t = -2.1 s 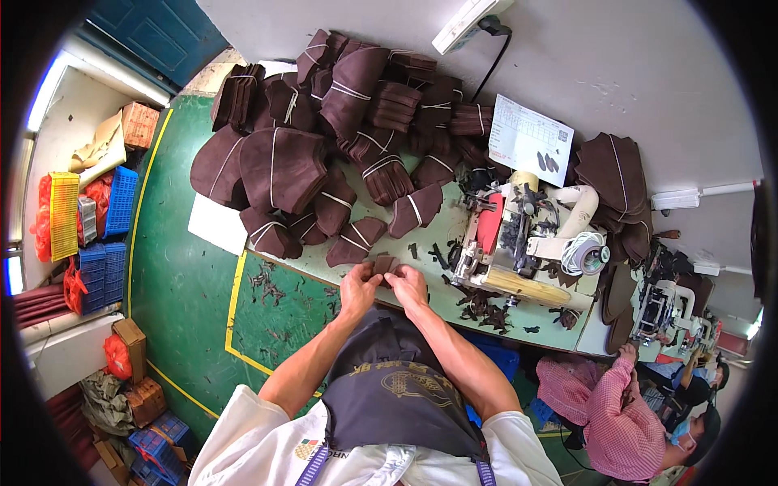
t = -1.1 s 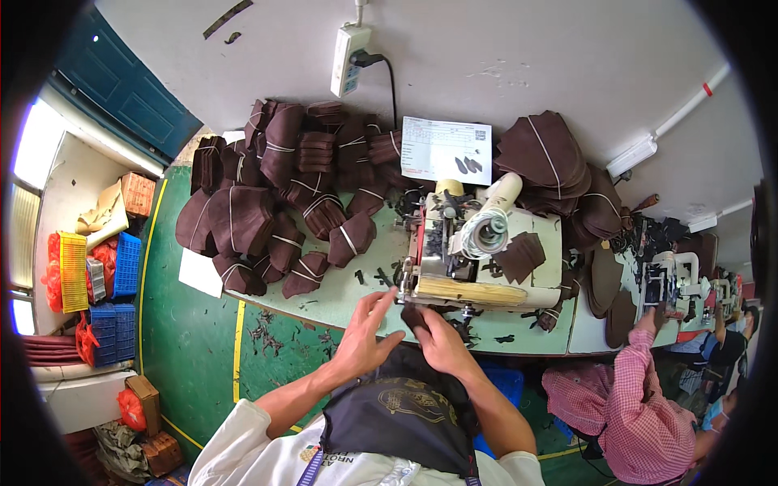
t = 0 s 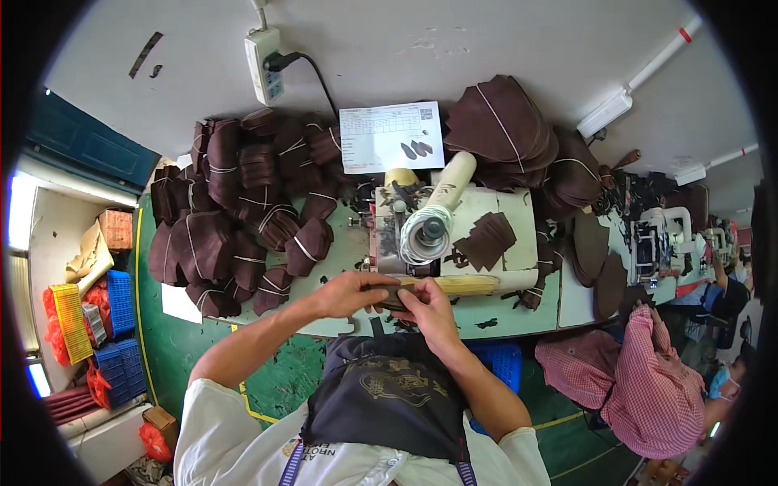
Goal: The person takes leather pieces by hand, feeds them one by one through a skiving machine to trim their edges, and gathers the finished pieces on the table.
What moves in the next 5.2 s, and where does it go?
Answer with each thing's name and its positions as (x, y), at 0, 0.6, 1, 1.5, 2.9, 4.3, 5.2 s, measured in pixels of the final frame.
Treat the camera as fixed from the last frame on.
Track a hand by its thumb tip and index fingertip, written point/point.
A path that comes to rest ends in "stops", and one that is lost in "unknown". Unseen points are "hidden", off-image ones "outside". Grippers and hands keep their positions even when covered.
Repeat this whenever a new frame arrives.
small stack of brown leather pieces: (396, 295) (389, 284) (389, 282) stops
left hand: (386, 296)/(397, 284) (385, 275)/(384, 271) (385, 271)/(383, 264) (385, 273)/(384, 265) (389, 273)/(386, 267) (389, 267)/(387, 261) (387, 277)/(387, 269)
right hand: (402, 294)/(407, 291) (433, 275)/(434, 262) (429, 281)/(428, 270) (431, 278)/(429, 267) (431, 284)/(429, 272) (435, 287)/(430, 274) (433, 281)/(434, 267)

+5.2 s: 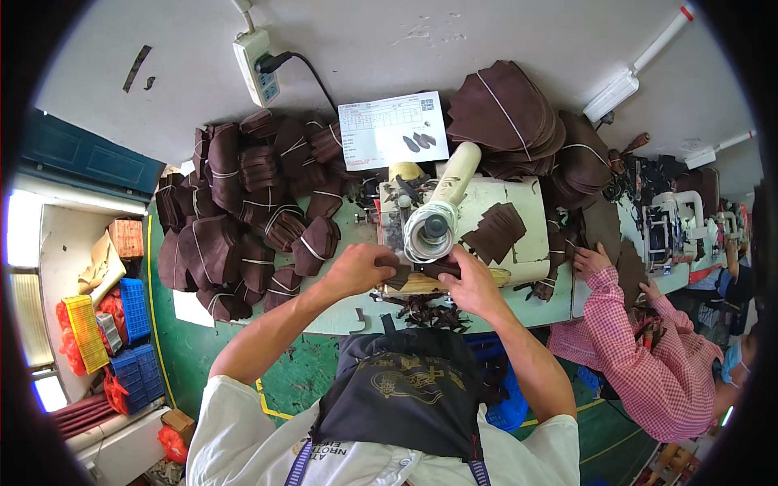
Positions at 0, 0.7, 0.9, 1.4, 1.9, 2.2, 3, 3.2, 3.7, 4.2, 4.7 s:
small stack of brown leather pieces: (402, 276) (436, 277) (429, 271) (434, 272) (422, 289) (407, 292) (400, 284) (395, 284) stops
left hand: (394, 273)/(395, 265) (397, 266)/(393, 259) (401, 266)/(396, 257) (398, 264)/(396, 252) (417, 323)/(415, 288) (388, 311)/(397, 275) (405, 271)/(398, 263) (398, 277)/(399, 271) (400, 272)/(395, 269) (393, 273)/(389, 264) (399, 269)/(394, 263)
right hand: (442, 275)/(442, 261) (444, 285)/(441, 269) (436, 280)/(433, 264) (436, 281)/(435, 264) (421, 300)/(422, 279) (399, 300)/(383, 289) (434, 271)/(439, 253) (442, 273)/(445, 264) stops

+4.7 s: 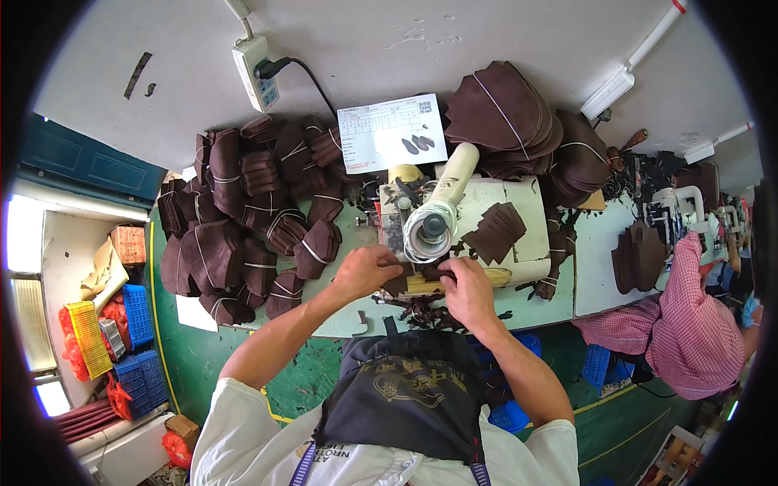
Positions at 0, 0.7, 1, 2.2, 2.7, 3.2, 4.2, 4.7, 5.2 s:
small stack of brown leather pieces: (396, 282) (400, 278) (413, 275) (409, 276) (429, 274) (437, 276) hidden hidden hidden
fanned stack of brown leather pieces: (495, 232) (495, 232) (495, 232) (495, 232) (495, 232) (495, 232) (481, 234) (476, 277) (319, 346)
left hand: (401, 271)/(396, 265) (399, 275)/(396, 260) (407, 273)/(404, 261) (399, 273)/(396, 266) (397, 272)/(394, 261) (400, 270)/(400, 251) (404, 306)/(404, 293) (462, 315)/(463, 301) (334, 350)/(334, 338)
right hand: (445, 279)/(445, 265) (444, 279)/(442, 263) (439, 279)/(439, 266) (441, 280)/(439, 264) (443, 284)/(441, 268) (444, 285)/(441, 267) (484, 253)/(503, 205) (464, 295)/(484, 256) (351, 348)/(354, 324)

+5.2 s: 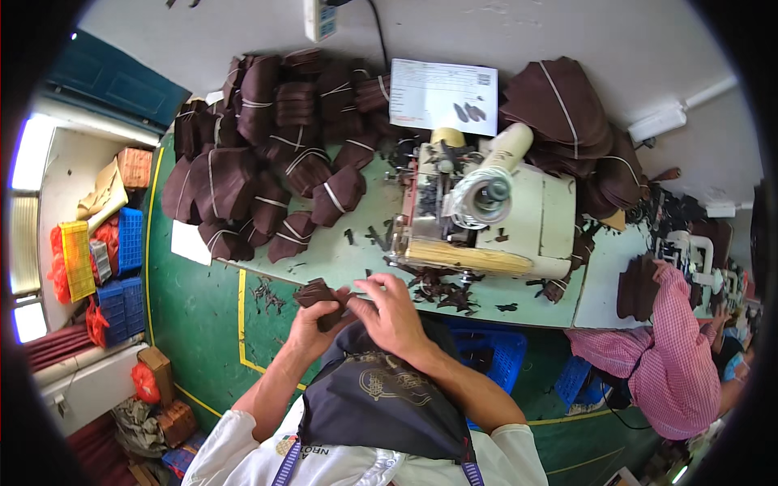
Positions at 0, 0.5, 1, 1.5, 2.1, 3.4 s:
fanned stack of brown leather pieces: (320, 300) (292, 304) (308, 290) (376, 303) hidden (556, 296)
left hand: (334, 306)/(336, 294) (305, 319)/(310, 299) (318, 311)/(322, 305) (368, 336)/(396, 304) (378, 323)/(406, 262) (428, 294)/(436, 291)
right hand: (353, 308)/(361, 282) (397, 291)/(400, 290) (422, 290)/(425, 289) (391, 312)/(394, 307) (389, 366)/(378, 306) (564, 300)/(571, 300)

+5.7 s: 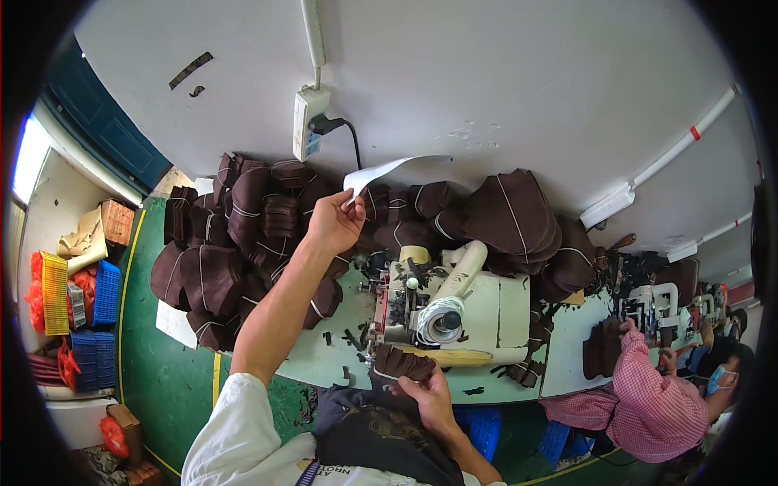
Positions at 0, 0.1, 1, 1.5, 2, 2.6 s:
white printed order sheet: (387, 169) (385, 168) (392, 229) (375, 252) stops
thick tied bundle of brown leather pieces: (402, 364) (398, 364) (385, 371) (373, 377) (351, 386) (361, 374)
small tied bundle of brown leather pieces: hidden hidden hidden (328, 347) (310, 338) (310, 338)
left hand: (348, 187)/(353, 191) (351, 195)/(354, 199) (361, 233)/(366, 221) (321, 351)/(324, 338) (333, 358)/(333, 338) (371, 391)/(383, 378)
right hand: (402, 379)/(408, 363) (399, 379)/(403, 362) (383, 382)/(388, 368) (376, 386)/(380, 367) (366, 394)/(357, 371) (375, 389)/(379, 381)

